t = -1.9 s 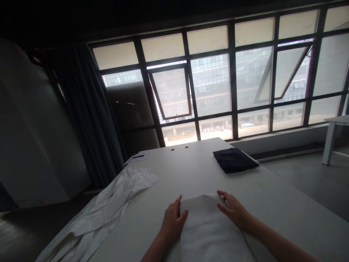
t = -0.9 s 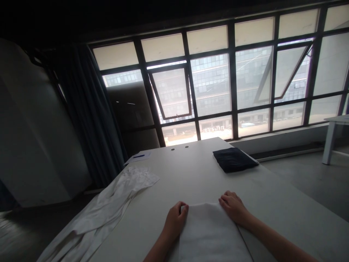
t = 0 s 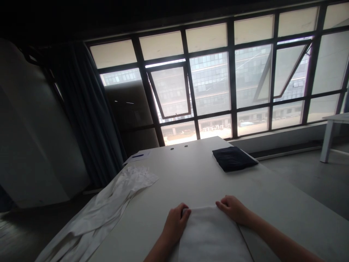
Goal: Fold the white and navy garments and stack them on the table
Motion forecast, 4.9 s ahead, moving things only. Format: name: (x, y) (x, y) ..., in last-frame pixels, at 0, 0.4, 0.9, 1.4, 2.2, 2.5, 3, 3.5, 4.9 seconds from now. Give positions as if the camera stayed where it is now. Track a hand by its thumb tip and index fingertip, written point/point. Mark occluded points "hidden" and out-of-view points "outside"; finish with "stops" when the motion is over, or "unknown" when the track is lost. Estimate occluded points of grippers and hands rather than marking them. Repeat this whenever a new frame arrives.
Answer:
folded white garment: (210, 236) (210, 236) (211, 234) (207, 234) (214, 231) (203, 224) (208, 218) (200, 210) (200, 193)
left hand: (189, 209)/(189, 214) (187, 207)/(186, 213) (184, 208)/(184, 213) (183, 209)/(185, 214) (211, 243)/(203, 213) (199, 220)/(190, 203) (205, 245)/(204, 218) (206, 240)/(196, 206) (190, 221)/(196, 214)
right hand: (216, 203)/(226, 212) (221, 202)/(221, 203) (223, 203)/(222, 205) (215, 217)/(210, 207) (218, 205)/(214, 195) (213, 225)/(205, 208) (216, 208)/(211, 196) (210, 231)/(202, 212) (226, 211)/(217, 201)

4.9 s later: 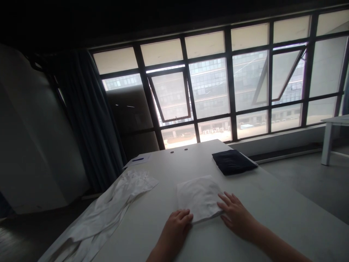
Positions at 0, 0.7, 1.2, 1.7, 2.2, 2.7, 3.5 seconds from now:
folded white garment: (200, 197) (201, 196) (205, 204) (205, 214) (209, 221) (209, 216) (203, 208)
left hand: (189, 225)/(195, 218) (184, 222)/(194, 215) (191, 227)/(198, 216) (184, 214)/(181, 212) (184, 209)/(177, 198) (202, 251)/(205, 226) (203, 233)/(209, 221)
right hand: (225, 216)/(216, 205) (218, 223)/(211, 212) (220, 217)/(211, 215) (237, 214)/(231, 207) (230, 205)/(224, 199) (229, 215)/(218, 206) (222, 217)/(212, 208)

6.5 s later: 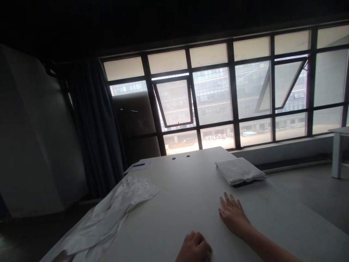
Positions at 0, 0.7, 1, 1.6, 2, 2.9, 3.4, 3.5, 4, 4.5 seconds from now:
white long-sleeved shirt: (111, 215) (111, 215) (113, 215) (120, 220) (146, 230) (161, 225) (178, 223) (181, 220) (188, 217) (187, 217)
left hand: (207, 256)/(208, 251) (146, 213)/(143, 211) (120, 224)/(112, 220) (149, 214)/(147, 216) outside outside/(205, 249) (200, 258)/(197, 259) (181, 234)/(187, 223) (187, 244)/(197, 228) outside/(208, 245)
right hand: (221, 211)/(221, 199) (218, 235)/(214, 221) (218, 233)/(214, 221) (220, 234)/(214, 219) outside/(203, 243) (220, 229)/(211, 212) (213, 238)/(210, 232) (212, 255)/(213, 240) (214, 254)/(209, 249) outside/(204, 252)

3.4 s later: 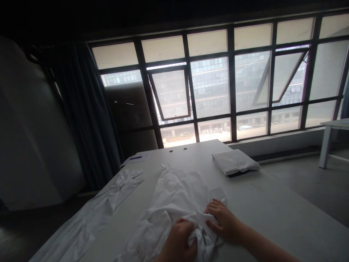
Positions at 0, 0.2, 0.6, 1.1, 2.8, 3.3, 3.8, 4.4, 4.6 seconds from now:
white long-sleeved shirt: (173, 211) (177, 208) (183, 205) (182, 205) (186, 220) (179, 229) (197, 217) (196, 211) (198, 208)
left hand: (195, 242)/(192, 242) (177, 221)/(182, 210) (182, 230)/(193, 215) (199, 245)/(203, 230) (187, 235)/(190, 237) unknown
right hand: (207, 223)/(205, 218) (207, 238)/(208, 225) (208, 237)/(203, 233) (210, 252)/(198, 236) (218, 219)/(215, 215) outside/(228, 235) (215, 178)/(215, 170) (209, 219)/(208, 210) (210, 237)/(207, 218)

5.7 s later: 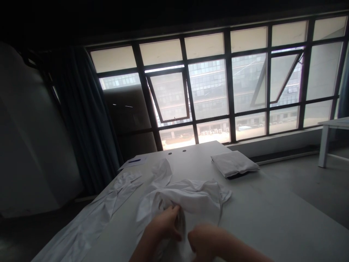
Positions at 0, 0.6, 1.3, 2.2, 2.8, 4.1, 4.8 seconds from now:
white long-sleeved shirt: (187, 211) (183, 189) (185, 185) (172, 194) (185, 200) (187, 201) (198, 213)
right hand: outside/(198, 254) (214, 180)/(214, 184) (222, 162)/(221, 161) (219, 168)/(226, 157) (199, 255)/(193, 236) (208, 216)/(209, 209) (206, 214)/(203, 200)

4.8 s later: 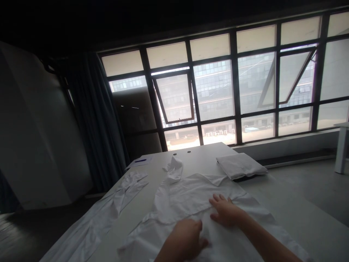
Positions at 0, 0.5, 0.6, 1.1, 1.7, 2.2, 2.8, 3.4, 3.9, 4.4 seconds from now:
white long-sleeved shirt: (204, 215) (204, 218) (205, 220) (216, 218) (219, 224) (239, 222) (243, 221) (243, 222) (243, 222) (238, 222)
left hand: (208, 244)/(203, 231) (196, 254)/(189, 209) outside/(193, 213) outside/(196, 219) (178, 216)/(175, 199) (184, 238)/(184, 223) (191, 215)/(197, 217) (197, 225)/(195, 205) (214, 234)/(209, 213) (176, 202)/(173, 193)
right hand: (212, 216)/(209, 201) (208, 217)/(208, 209) (205, 221)/(205, 214) (234, 195)/(238, 191) (243, 207)/(239, 196) (217, 204)/(215, 197) (201, 201)/(199, 198) stops

